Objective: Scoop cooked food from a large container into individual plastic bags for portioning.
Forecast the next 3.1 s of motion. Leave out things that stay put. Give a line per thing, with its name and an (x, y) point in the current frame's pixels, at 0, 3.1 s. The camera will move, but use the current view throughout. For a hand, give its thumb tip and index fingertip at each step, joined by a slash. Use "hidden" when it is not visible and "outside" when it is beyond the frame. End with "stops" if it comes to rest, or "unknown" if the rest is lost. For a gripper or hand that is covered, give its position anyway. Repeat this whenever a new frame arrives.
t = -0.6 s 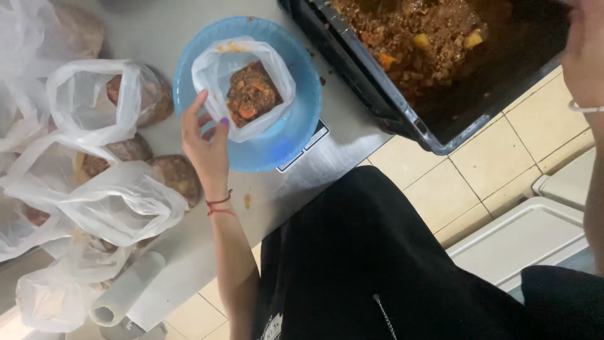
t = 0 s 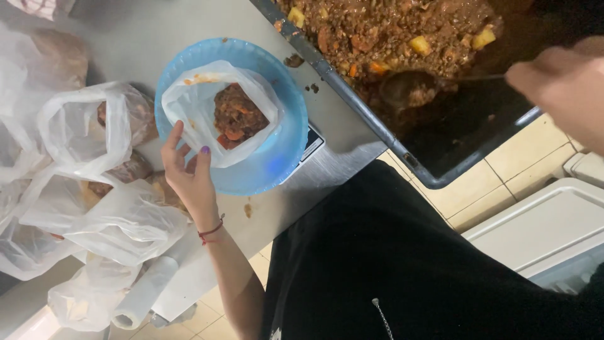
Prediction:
metal serving spoon: (472, 79) (432, 2)
right hand: (537, 82)/(523, 81) (465, 13)/(454, 5)

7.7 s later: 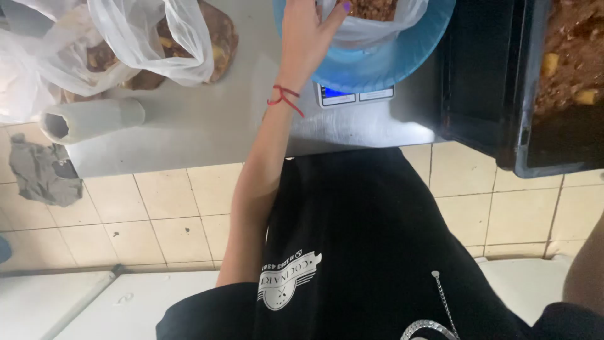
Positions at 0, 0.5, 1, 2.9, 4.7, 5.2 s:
metal serving spoon: hidden (482, 4) (425, 45) hidden hidden hidden
left hand: (345, 1)/outside (349, 2)/outside (339, 7)/outside outside outside/(299, 6) outside

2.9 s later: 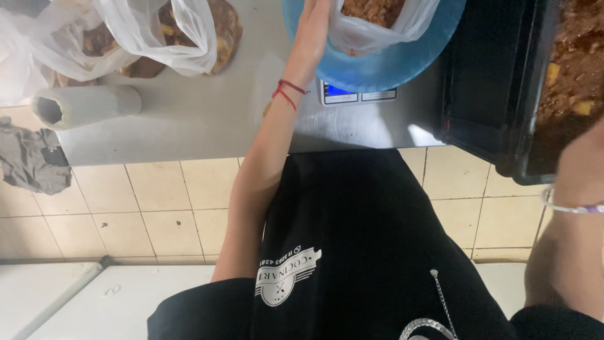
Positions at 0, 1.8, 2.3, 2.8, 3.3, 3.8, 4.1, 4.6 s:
metal serving spoon: hidden hidden hidden hidden (477, 38) (481, 36) (518, 26) (539, 42)
plastic bag of stew: (379, 17) (380, 21) (378, 22) (385, 11) (388, 0) (389, 1) (388, 8) (387, 15)
left hand: outside outside/(312, 9) outside/(322, 4) outside outside outside outside outside

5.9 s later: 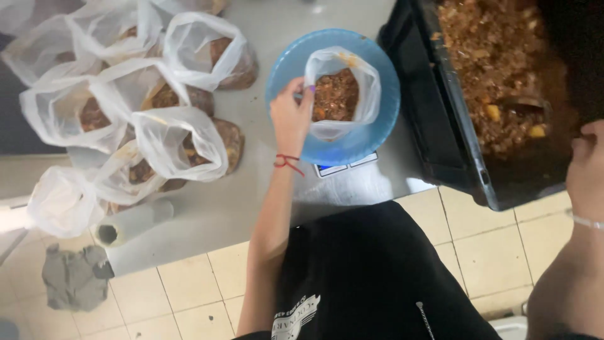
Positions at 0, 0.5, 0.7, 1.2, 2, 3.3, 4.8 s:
metal serving spoon: (552, 115) (517, 106) (517, 106) hidden hidden hidden hidden
plastic bag of stew: (340, 93) (338, 88) (334, 90) outside outside hidden hidden
roll of plastic bags: (134, 223) (134, 223) (134, 223) (134, 223) (134, 223) (172, 230) (188, 230)
left hand: (311, 88)/(306, 80) (308, 91)/(303, 95) (306, 92)/(308, 97) outside outside (200, 222)/(158, 224) (214, 228)/(165, 229)
right hand: (580, 152)/(576, 148) (376, 102)/(382, 76) (369, 100)/(369, 93) outside outside (195, 230)/(169, 212) (213, 204)/(193, 205)

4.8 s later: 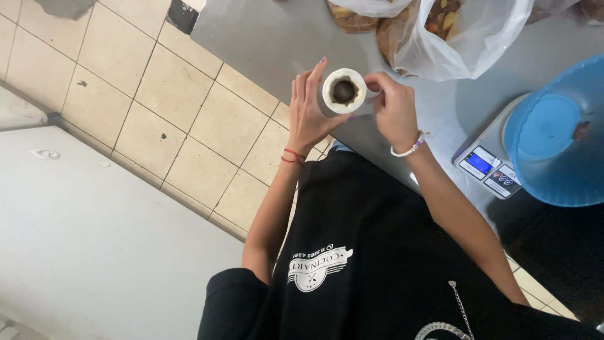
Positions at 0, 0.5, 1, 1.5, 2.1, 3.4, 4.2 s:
roll of plastic bags: (344, 93) (327, 87) (306, 83) (304, 82) (310, 78) (302, 71) (302, 71)
empty translucent plastic bag: hidden (388, 119) (386, 131) (391, 130) (437, 111) (386, 171) (333, 149)
left hand: (353, 115)/(325, 62) (326, 97)/(326, 82) (323, 94)/(305, 82) (314, 94)/(318, 63) (318, 84)/(318, 58) (359, 121)/(358, 57) (305, 111)/(284, 80)
right hand: (379, 95)/(369, 74) (434, 126)/(423, 119) (408, 138)/(421, 98) (364, 72)/(359, 72) (334, 75)/(331, 54) (430, 162)/(431, 162) (409, 205)/(406, 189)

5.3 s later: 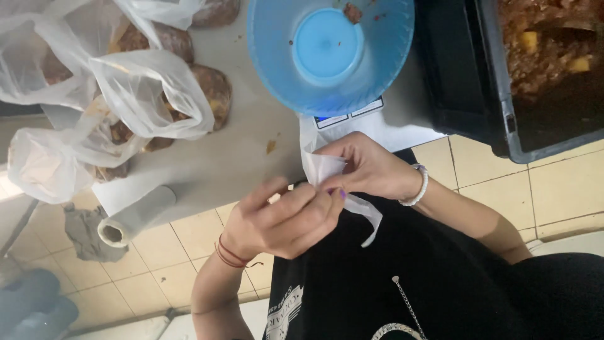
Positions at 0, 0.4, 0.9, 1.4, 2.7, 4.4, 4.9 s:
empty translucent plastic bag: (328, 175) (345, 193) (361, 254) (439, 275) (364, 20) (356, 49) (339, 52)
left hand: (322, 200)/(338, 192) (319, 224)/(318, 227) (274, 236)/(277, 228) (342, 300)/(373, 250) (302, 51)/(309, 23) (340, 75)/(332, 69) (284, 44)/(296, 36)
right hand: (324, 189)/(313, 178) (371, 162)/(367, 155) (387, 278)/(364, 254) (512, 278)/(470, 261) (345, 63)/(329, 42) (507, 80)/(498, 66) unknown

